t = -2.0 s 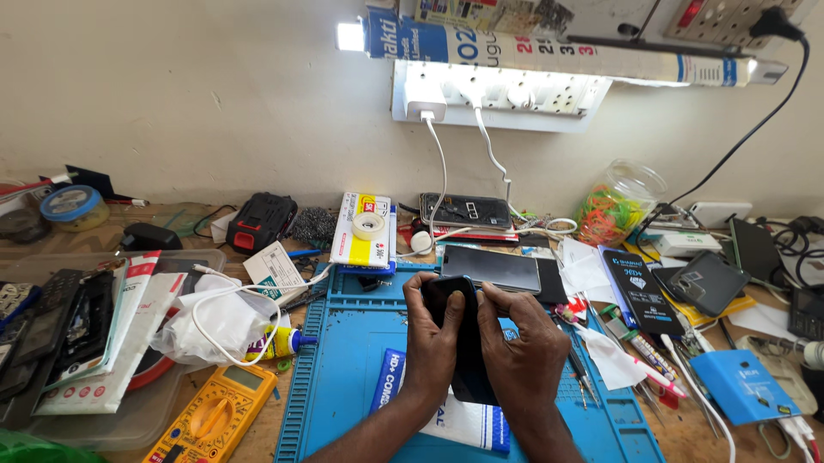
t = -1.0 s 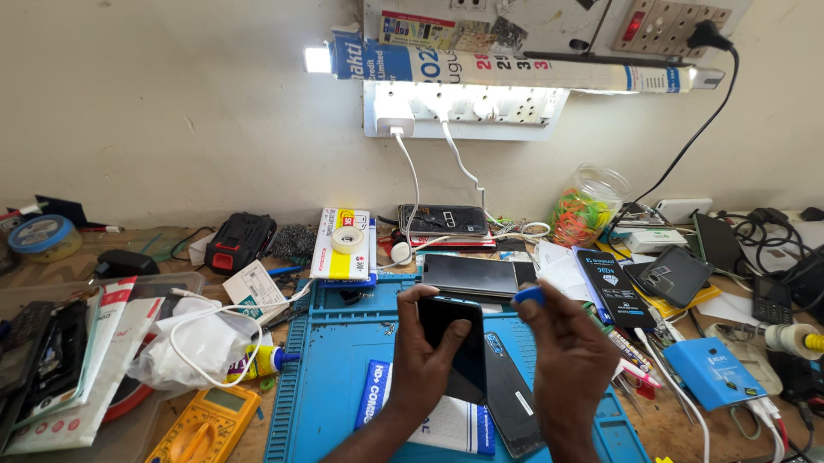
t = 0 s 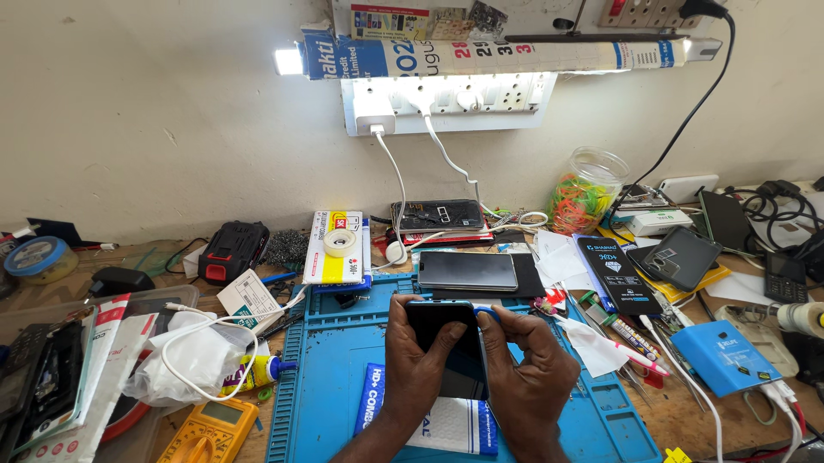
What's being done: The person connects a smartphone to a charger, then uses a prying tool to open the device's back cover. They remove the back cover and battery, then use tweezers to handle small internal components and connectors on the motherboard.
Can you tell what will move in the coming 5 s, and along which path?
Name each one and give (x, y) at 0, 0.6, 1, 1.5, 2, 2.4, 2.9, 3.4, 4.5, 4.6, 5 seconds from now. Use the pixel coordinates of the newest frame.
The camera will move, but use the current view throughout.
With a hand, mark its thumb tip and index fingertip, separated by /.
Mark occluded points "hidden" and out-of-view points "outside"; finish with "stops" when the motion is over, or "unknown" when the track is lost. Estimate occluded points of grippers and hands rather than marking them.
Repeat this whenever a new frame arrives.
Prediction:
blue prying pick: (485, 311) (495, 317) (489, 323) (487, 321) (490, 321) (492, 322) (492, 323) (505, 322) hidden hidden hidden
left hand: (462, 325)/(436, 305) (461, 323)/(437, 306) (461, 325)/(451, 309) (463, 327)/(452, 318) (466, 330)/(457, 322) (466, 328)/(456, 321) (467, 331)/(457, 324) (477, 337)/(470, 327) (490, 351)/(483, 338) stops
right hand: (486, 320)/(497, 312) (501, 326)/(506, 312) (493, 331)/(499, 321) (487, 332)/(498, 327) (490, 330)/(501, 326) (492, 331)/(504, 326) (491, 331)/(504, 330) (511, 333)/(520, 320) (512, 353)/(505, 335) (509, 353)/(500, 335) (483, 354)/(473, 340)

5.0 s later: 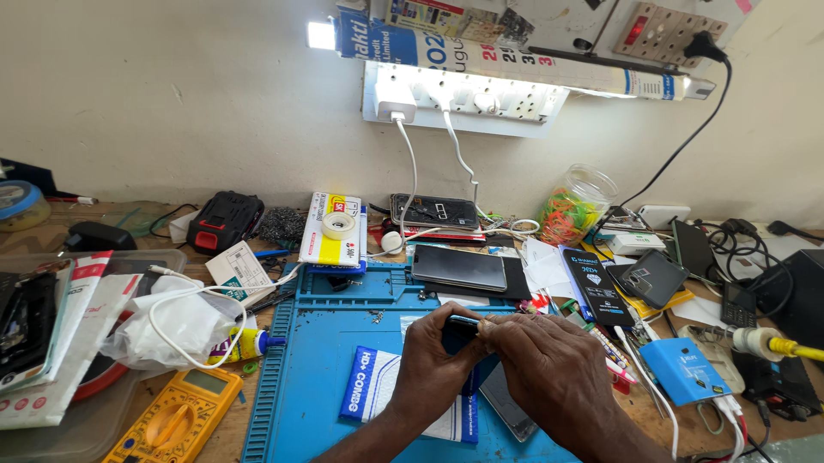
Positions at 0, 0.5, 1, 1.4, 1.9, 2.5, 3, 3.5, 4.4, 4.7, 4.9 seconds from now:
black smartphone: (466, 341) (483, 347) (427, 354) (441, 377) (417, 368) (411, 366) (396, 363) (368, 348) (403, 361) (407, 356) (428, 355)
blue prying pick: hidden (498, 298) (551, 358) (489, 375) (482, 367) hidden hidden hidden hidden hidden hidden
left hand: (496, 341)/(491, 331) (501, 355)/(477, 322) (476, 366)/(491, 352) (436, 389)/(439, 358) (396, 364)/(389, 348) (394, 362)/(384, 349) (390, 363)/(382, 348) (387, 363)/(380, 344) (388, 371)/(379, 330) (384, 347)/(373, 319) (395, 346)/(386, 319)
right hand: (495, 345)/(489, 330) (511, 311)/(513, 294) (556, 367)/(556, 353) (495, 386)/(495, 368) (485, 376)/(484, 356) (466, 374)/(465, 359) (423, 365)/(419, 351) (385, 351)/(382, 338) (397, 317)/(395, 299) (495, 340)/(492, 320) (498, 373)/(487, 346)

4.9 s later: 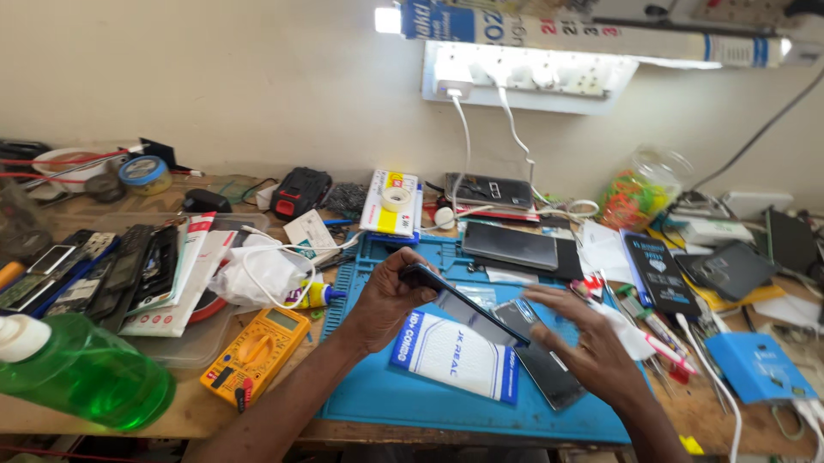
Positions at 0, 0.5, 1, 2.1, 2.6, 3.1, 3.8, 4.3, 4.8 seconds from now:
black smartphone: (466, 306) (453, 342) (461, 348) (460, 358) (448, 362) (447, 360) (464, 359) (458, 351) (459, 350)
blue phone midframe: hidden (450, 342) (458, 339) (596, 309) stops
left hand: (436, 296)/(428, 273) (405, 341)/(426, 314) (409, 357)/(435, 278) (420, 383)/(425, 331) (415, 380)/(406, 329) (412, 381)/(402, 333) (490, 337)/(504, 338) (503, 335)/(506, 340) (504, 331)/(503, 327)
right hand: (534, 329)/(525, 306) (479, 390)/(489, 342) (484, 386)/(497, 327) (512, 352)/(500, 326) (445, 342)/(411, 322) (436, 340)/(405, 323) (526, 389)/(526, 363) (515, 395)/(514, 370) (514, 395)/(515, 368)

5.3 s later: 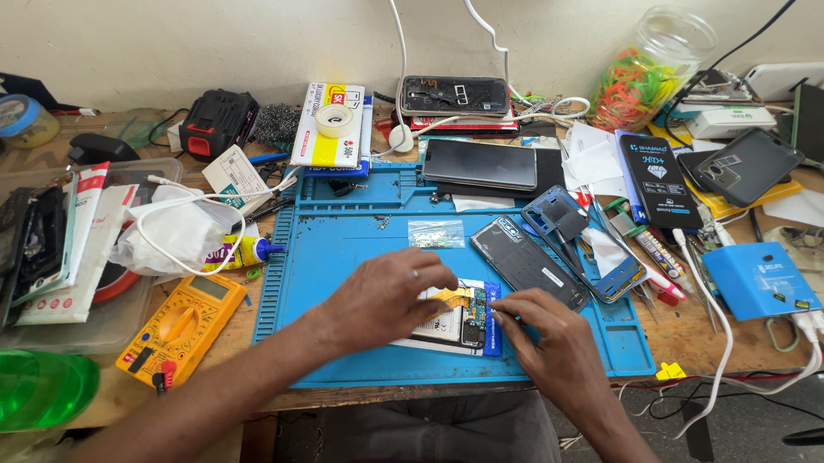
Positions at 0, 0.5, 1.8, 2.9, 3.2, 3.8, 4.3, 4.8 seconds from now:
black smartphone: (431, 316) (424, 319) (411, 320) (408, 315) (413, 314) (425, 318) (417, 315) (417, 315)
small teal circuit board: (476, 306) (476, 306) (476, 306) (476, 306) (476, 306) (472, 303) (474, 273) (483, 273)
left hand: (444, 308)/(447, 288) (363, 283)/(368, 269) (362, 334)/(369, 305) (358, 333)/(364, 308) (362, 335)/(368, 307) (450, 304)/(451, 278) (452, 272)/(457, 265) (477, 272)/(476, 266)
right hand: (498, 319)/(495, 303) (485, 324)/(475, 304) (411, 315)/(391, 294) (445, 281)/(445, 289) (506, 275)/(502, 284) (518, 251)/(510, 259) (512, 290)/(501, 272) (494, 284)/(498, 265)

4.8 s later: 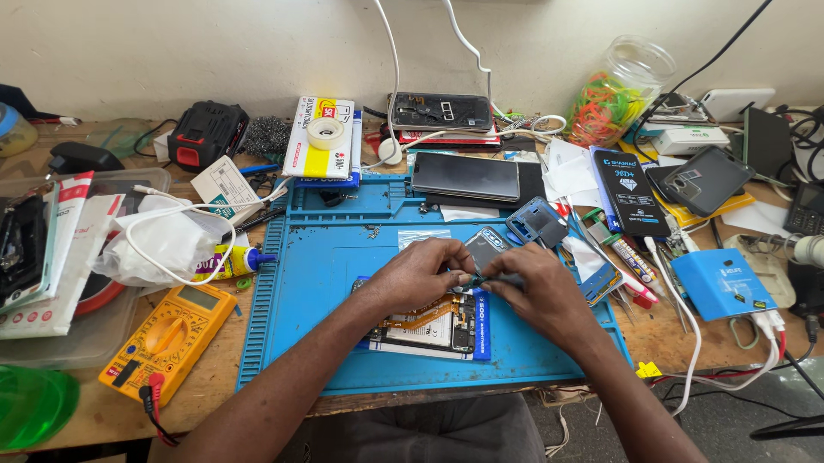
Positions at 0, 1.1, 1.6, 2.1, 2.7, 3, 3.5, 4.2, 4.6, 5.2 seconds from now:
small teal circuit board: (474, 280) (451, 271) (457, 262) (463, 253) (493, 273) (493, 273) (493, 273) (493, 273) (488, 267) (483, 139)
small clear bag with replacement board: (424, 238) (424, 238) (424, 238) (422, 241) (420, 245) (432, 245) (434, 215) (436, 215) (405, 191) (373, 158)
left hand: (469, 280)/(468, 274) (451, 270)/(452, 269) (450, 272)/(453, 266) (447, 256)/(457, 247) (409, 250)/(409, 231) (418, 242)/(419, 233) (418, 215)/(411, 193) (420, 218)/(419, 213) (390, 192)/(391, 187) (361, 172)/(360, 160)
right hand: (485, 291)/(488, 272) (463, 280)/(447, 247) (458, 279)/(451, 248) (483, 266)/(480, 242) (499, 264)/(496, 247) (491, 220)/(490, 203) (462, 216)/(457, 202) (469, 211)/(465, 193) (499, 284)/(502, 268) (498, 165)/(493, 155)

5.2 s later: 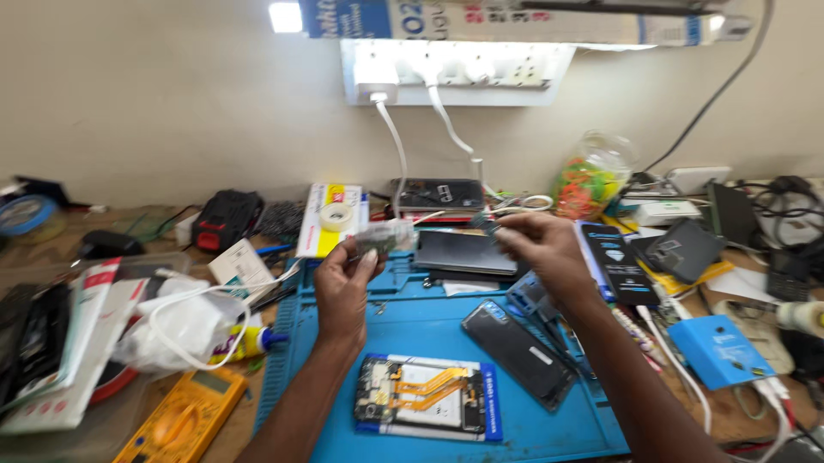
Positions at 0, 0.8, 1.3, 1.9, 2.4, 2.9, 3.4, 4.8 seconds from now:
small clear bag with replacement board: (384, 238) (419, 263) (424, 266) (424, 273) (422, 281) (417, 275) (414, 280) (408, 279)
left hand: (374, 252)/(372, 241) (413, 273)/(420, 266) (421, 281)/(429, 271) (419, 281)/(424, 272) (417, 276)/(421, 273) (399, 262)/(402, 267) (408, 269)/(408, 264) (407, 282)/(405, 275)
right hand: (499, 242)/(493, 232) (426, 285)/(422, 265) (429, 281)/(430, 269) (429, 274)/(434, 271) (426, 273)/(429, 271) (441, 261)/(437, 272) (425, 277)/(429, 283) (440, 281)/(432, 271)

